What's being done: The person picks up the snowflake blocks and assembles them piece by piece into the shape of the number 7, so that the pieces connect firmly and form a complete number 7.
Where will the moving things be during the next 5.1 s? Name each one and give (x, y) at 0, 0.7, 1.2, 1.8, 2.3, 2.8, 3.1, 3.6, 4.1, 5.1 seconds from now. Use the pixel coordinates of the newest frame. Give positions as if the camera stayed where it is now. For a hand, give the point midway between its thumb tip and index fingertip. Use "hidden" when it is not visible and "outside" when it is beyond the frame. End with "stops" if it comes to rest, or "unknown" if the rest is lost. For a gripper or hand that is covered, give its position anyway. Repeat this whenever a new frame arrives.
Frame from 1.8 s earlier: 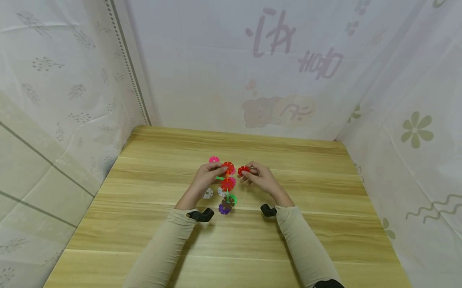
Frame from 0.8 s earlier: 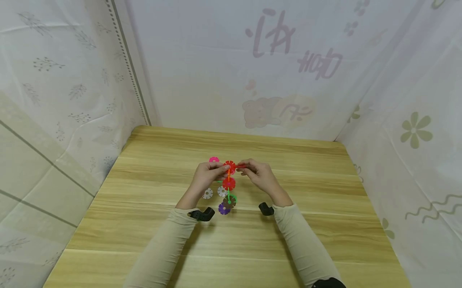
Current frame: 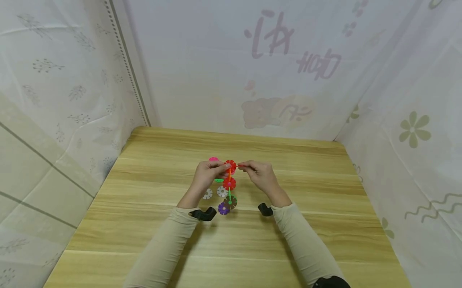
red and brown snowflake block chain: (230, 184) (228, 184) (226, 184) (224, 184) (218, 181) stops
red snowflake block: (241, 166) (239, 166) (237, 166) (235, 165) (227, 163) stops
magenta snowflake block: (231, 182) (231, 182) (231, 182) (231, 182) (231, 182) (231, 182) (231, 181) (233, 181) (235, 178) (236, 166)
light pink snowflake block: (232, 173) (232, 173) (232, 173) (232, 173) (232, 173) (232, 173) (232, 173) (227, 179) stops
left hand: (223, 167) (222, 167) (219, 167) (217, 167) (211, 164) stops
right hand: (235, 167) (232, 167) (230, 168) (228, 167) (224, 171) (222, 182) (224, 180) (223, 181) (225, 182) (230, 168)

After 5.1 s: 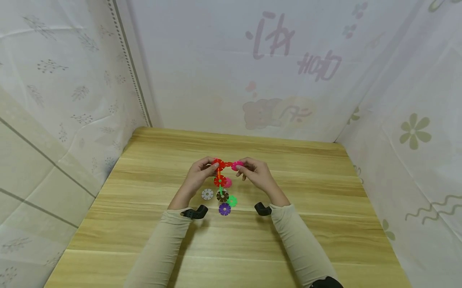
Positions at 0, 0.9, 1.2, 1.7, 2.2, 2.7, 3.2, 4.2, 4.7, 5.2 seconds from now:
red and brown snowflake block chain: (220, 181) (217, 177) (217, 180) (218, 180) (219, 179) (219, 173) (221, 173) (213, 174) stops
light pink snowflake block: (227, 182) (227, 182) (227, 182) (227, 182) (227, 182) (227, 182) (227, 182) (226, 182) (227, 179) (235, 176)
right hand: (231, 168) (230, 171) (229, 171) (229, 171) (230, 169) (231, 166) (230, 164) (219, 180) (219, 181) (228, 175)

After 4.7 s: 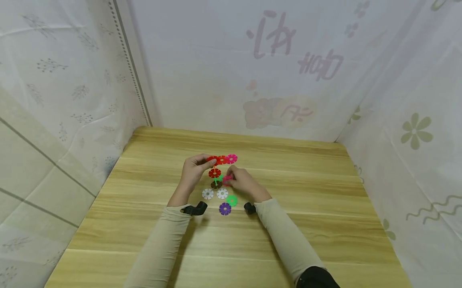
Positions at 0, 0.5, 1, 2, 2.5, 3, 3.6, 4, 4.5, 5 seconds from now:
red and brown snowflake block chain: (214, 173) (214, 174) (212, 173) (215, 172) (216, 170) (217, 169) (215, 168) (215, 169) (216, 164) (217, 163)
light pink snowflake block: (227, 178) (235, 176) (244, 162) (242, 162) (242, 163) (242, 162) (240, 163) (237, 163) stops
left hand: (210, 161) (208, 161) (208, 161) (210, 161) (212, 161) (212, 161) (210, 160) (219, 163) (223, 162) (224, 162)
right hand: (220, 180) (229, 175) (239, 161) (238, 161) (239, 163) (238, 161) (236, 161) (233, 162) stops

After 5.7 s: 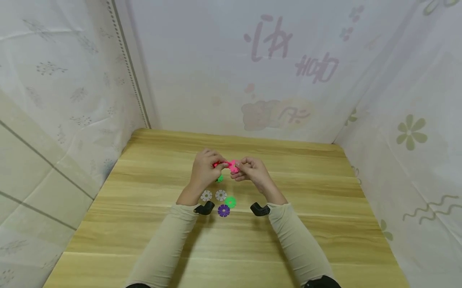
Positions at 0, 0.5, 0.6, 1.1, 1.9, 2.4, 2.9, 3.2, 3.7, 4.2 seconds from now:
red and brown snowflake block chain: (215, 166) (213, 165) (211, 165) (209, 174) (209, 176) (208, 176) (208, 176) (208, 177) (216, 177) (215, 179)
green snowflake block: (230, 202) (230, 202) (230, 202) (230, 202) (231, 200) (232, 198) (234, 192) (238, 181) (241, 162) (240, 162)
left hand: (222, 164) (218, 163) (217, 162) (214, 162) (213, 161) (213, 160) (213, 161) (213, 161) (217, 160) (219, 159)
right hand: (230, 165) (230, 167) (230, 168) (225, 192) (224, 201) (226, 201) (227, 195) (232, 182) (233, 164) (232, 163)

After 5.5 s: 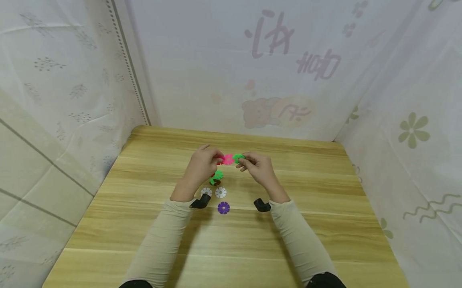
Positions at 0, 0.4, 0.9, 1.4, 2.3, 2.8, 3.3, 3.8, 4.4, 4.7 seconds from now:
red and brown snowflake block chain: (214, 178) (213, 180) (215, 180) (211, 183) (209, 181) (207, 182) stops
green snowflake block: (218, 174) (218, 174) (218, 174) (218, 174) (218, 174) (217, 173) (223, 170) (237, 164) (234, 163) (237, 160)
right hand: (232, 160) (232, 160) (231, 161) (232, 161) (219, 173) (209, 175) (216, 175) (229, 166) (226, 166) (229, 164)

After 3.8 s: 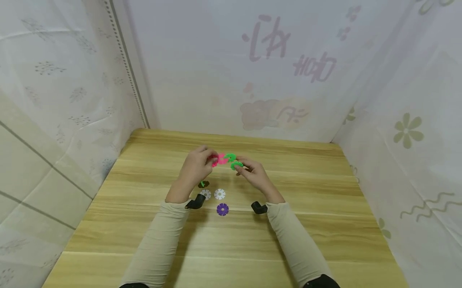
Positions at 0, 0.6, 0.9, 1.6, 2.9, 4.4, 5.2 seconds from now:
red and brown snowflake block chain: (203, 182) (205, 184) (204, 183) (205, 183) (203, 183) (188, 166) (188, 162)
left hand: (212, 159) (219, 160) (218, 160) (221, 161) (220, 161) (221, 157) (222, 156)
right hand: (228, 167) (225, 167) (228, 165) (226, 164) (231, 159) stops

